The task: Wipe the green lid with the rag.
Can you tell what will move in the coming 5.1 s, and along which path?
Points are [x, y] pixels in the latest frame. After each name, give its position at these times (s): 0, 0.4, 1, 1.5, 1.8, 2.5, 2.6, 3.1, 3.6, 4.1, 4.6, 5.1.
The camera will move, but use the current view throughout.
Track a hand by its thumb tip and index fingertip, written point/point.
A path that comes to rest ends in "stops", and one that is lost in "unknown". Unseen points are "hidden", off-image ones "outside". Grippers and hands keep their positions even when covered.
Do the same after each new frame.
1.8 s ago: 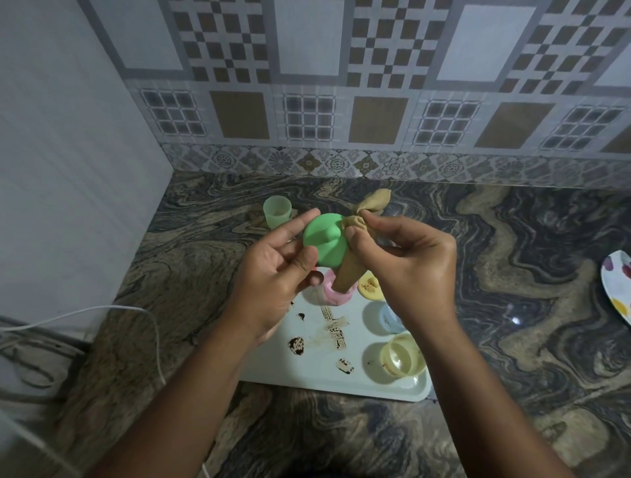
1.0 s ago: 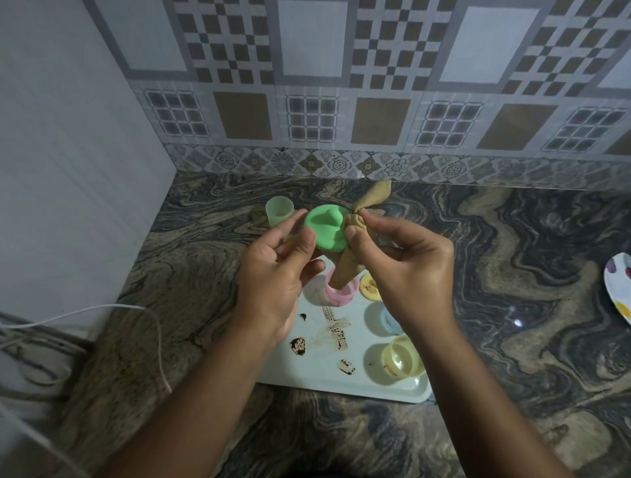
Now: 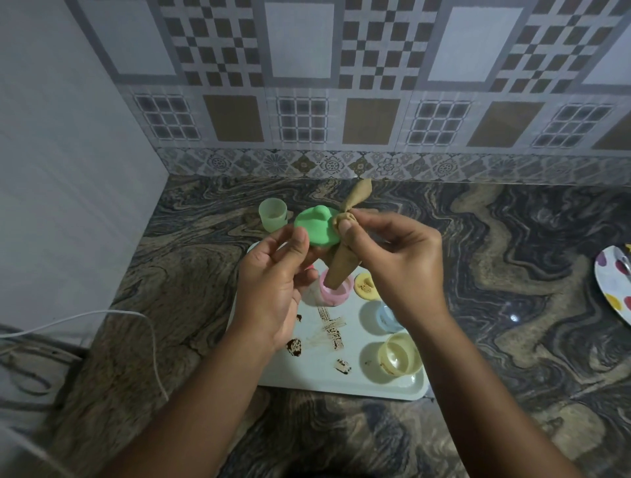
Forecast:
green lid: [317, 226] [325, 232] [318, 227] [318, 236] [316, 227] [315, 240] [313, 239] [311, 232] [312, 228] [314, 229] [313, 240] [280, 230]
tan rag: [346, 232] [353, 229] [345, 230] [347, 227] [344, 229] [343, 235] [342, 232] [340, 230] [343, 224] [343, 223] [337, 230] [330, 193]
left hand: [305, 232]/[313, 226] [305, 235]/[308, 213] [313, 242]/[305, 204] [309, 247]/[307, 207] [317, 245]/[302, 201] [309, 250]/[305, 208] [304, 246]/[303, 213] [292, 236]/[295, 215] [295, 233]/[296, 209] [301, 236]/[301, 208] [309, 240]/[306, 224] [275, 229]/[271, 218]
right hand: [349, 226]/[351, 218] [354, 224]/[357, 217] [348, 231]/[352, 217] [348, 225]/[352, 215] [348, 226]/[350, 213] [345, 242]/[349, 220] [345, 236]/[349, 215] [341, 237]/[346, 215] [346, 223]/[349, 208] [344, 223]/[349, 207] [338, 231]/[344, 209] [328, 232]/[324, 202]

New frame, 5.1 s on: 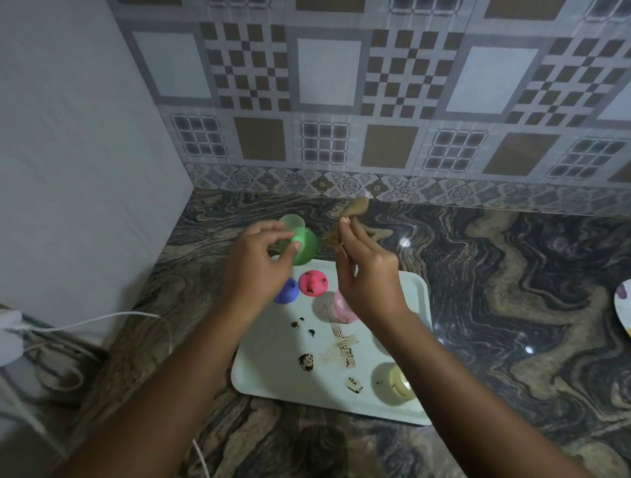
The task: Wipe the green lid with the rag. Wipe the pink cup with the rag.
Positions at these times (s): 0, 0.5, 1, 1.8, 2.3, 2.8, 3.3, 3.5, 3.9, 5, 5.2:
green lid: [301, 245] [286, 215] [295, 224] [291, 228] stops
tan rag: [351, 212] [322, 192] [327, 195] [344, 212] [384, 285] [377, 296] [383, 270] [388, 256] [395, 250] [387, 257] [408, 255]
pink cup: [344, 306] [344, 306] [344, 306] [344, 306] [344, 306] [350, 304] [354, 270] [349, 251] [354, 240] [358, 252] [370, 248]
left hand: [296, 244]/[293, 233] [288, 212]/[284, 207] [291, 218]/[288, 216] [309, 203]/[302, 194] [337, 270]/[342, 260] [341, 315]/[348, 306] [338, 267]/[342, 253] [341, 235]/[344, 222] [342, 218]/[348, 209] [372, 226]/[371, 221] [370, 220]/[371, 211]
right hand: [346, 249]/[345, 220] [326, 218]/[319, 198] [326, 214]/[321, 203] [347, 226]/[343, 216] [382, 272]/[395, 261] [374, 317]/[370, 311] [385, 279]/[389, 252] [353, 301]/[389, 238] [345, 286]/[393, 225] [339, 284]/[395, 235] [354, 282]/[405, 229]

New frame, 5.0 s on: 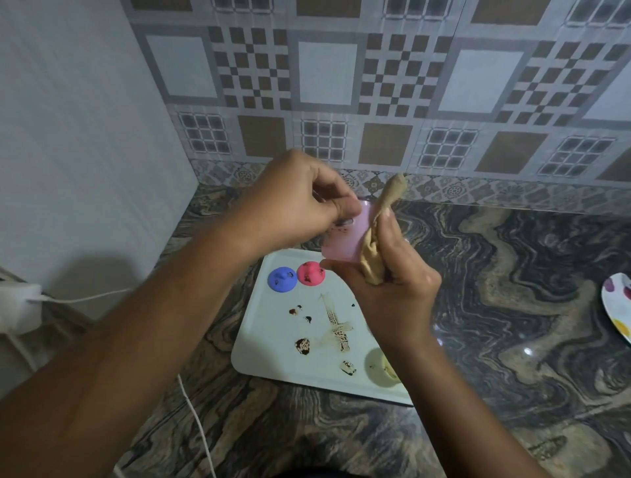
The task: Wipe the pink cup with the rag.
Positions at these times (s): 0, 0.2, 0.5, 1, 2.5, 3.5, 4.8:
tan rag: [376, 237] [394, 234] [389, 229] [384, 234] [403, 212] [405, 212] [400, 204]
pink cup: [349, 232] [359, 227] [355, 230] [356, 234] [365, 207] [365, 203] [362, 191]
left hand: [360, 205]/[359, 201] [357, 197]/[359, 192] [376, 205]/[373, 195] [378, 208]/[370, 200] [360, 181]/[361, 177] [348, 172]/[354, 171] [345, 167]/[350, 166]
right hand: [331, 261]/[383, 218] [344, 258]/[392, 212] [340, 258]/[392, 216] [334, 262]/[390, 219] [350, 238]/[409, 190] [349, 244]/[417, 192] [352, 228]/[397, 180]

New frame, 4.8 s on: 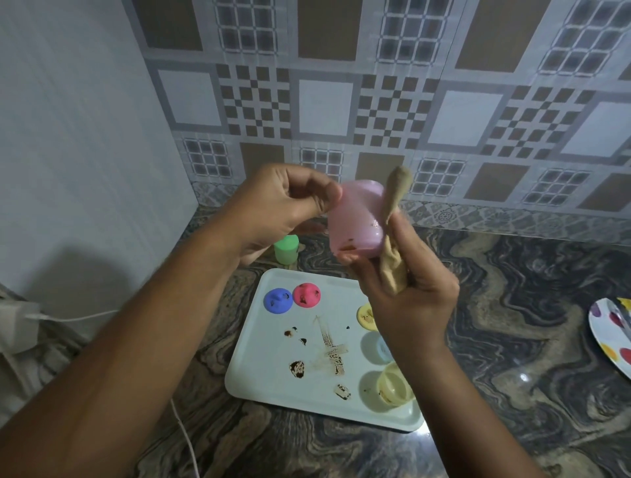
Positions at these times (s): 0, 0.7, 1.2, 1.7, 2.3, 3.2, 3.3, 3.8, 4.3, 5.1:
tan rag: [392, 232] [372, 221] [386, 214] [383, 231] [374, 218] [382, 226] [385, 222] [395, 209] [399, 203] [392, 222]
pink cup: [357, 219] [341, 212] [348, 212] [348, 216] [341, 214] [344, 211] [345, 206] [356, 196] [357, 193] [355, 207]
left hand: [341, 198]/[346, 196] [327, 186]/[335, 179] [334, 189]/[340, 182] [339, 189]/[345, 181] [338, 185]/[346, 175] [330, 182]/[338, 177] [328, 179]/[335, 174] [339, 170]/[344, 165] [341, 165]/[346, 161] [336, 174]/[341, 172]
right hand: [348, 253]/[389, 210] [369, 246]/[383, 199] [367, 245]/[392, 214] [387, 235]/[390, 219] [360, 248]/[380, 216] [383, 236]/[387, 218] [386, 237]/[386, 216] [386, 229]/[391, 209] [392, 223]/[397, 210] [348, 258]/[398, 194]

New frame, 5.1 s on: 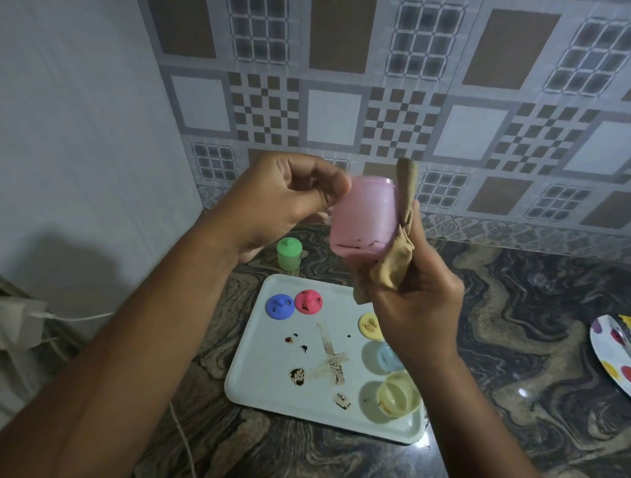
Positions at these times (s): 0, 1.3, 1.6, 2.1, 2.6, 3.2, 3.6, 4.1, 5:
tan rag: [399, 234] [391, 219] [399, 217] [393, 221] [379, 223] [357, 220] [357, 223] [398, 236] [390, 224]
pink cup: [364, 218] [361, 211] [363, 201] [356, 204] [352, 206] [340, 203] [341, 215] [347, 205] [355, 213]
left hand: [348, 185]/[352, 183] [350, 195]/[360, 176] [338, 182]/[348, 174] [345, 187]/[353, 172] [338, 186]/[348, 172] [336, 185]/[347, 171] [333, 196]/[344, 184] [328, 187]/[336, 182] [347, 191]/[349, 185]
right hand: [355, 267]/[406, 206] [361, 246]/[406, 195] [377, 233]/[404, 193] [378, 230]/[389, 198] [357, 236]/[379, 194] [305, 254]/[381, 178] [345, 250]/[366, 209] [423, 221]/[415, 205] [336, 260]/[402, 195]

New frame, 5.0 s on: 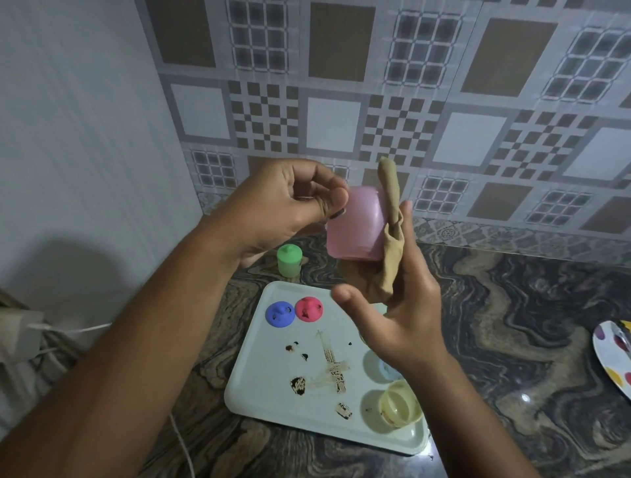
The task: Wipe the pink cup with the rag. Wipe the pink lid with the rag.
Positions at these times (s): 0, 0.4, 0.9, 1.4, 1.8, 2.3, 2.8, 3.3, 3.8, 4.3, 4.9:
tan rag: [391, 235] [377, 214] [391, 217] [385, 215] [387, 218] [385, 219] [367, 234] [369, 223] [354, 235] [351, 250] [342, 259]
pink cup: [356, 224] [351, 225] [360, 211] [357, 211] [354, 202] [351, 209] [341, 221] [343, 223] [318, 228] [320, 260] [318, 260]
left hand: [348, 202]/[350, 195] [367, 193]/[363, 182] [351, 188]/[353, 181] [354, 185]/[354, 177] [342, 172]/[345, 168] [337, 193]/[346, 171] [343, 193]/[343, 185] [334, 202]/[337, 193] [318, 233]/[317, 232] [325, 262]/[320, 270] [317, 258]/[317, 252]
right hand: [337, 272]/[403, 204] [359, 248]/[397, 201] [387, 236]/[406, 191] [359, 240]/[394, 192] [396, 228]/[388, 198] [367, 235]/[398, 195] [328, 270]/[384, 205] [342, 260]/[381, 203] [344, 252]/[355, 234] [344, 263]/[347, 252] [337, 270]/[345, 255]

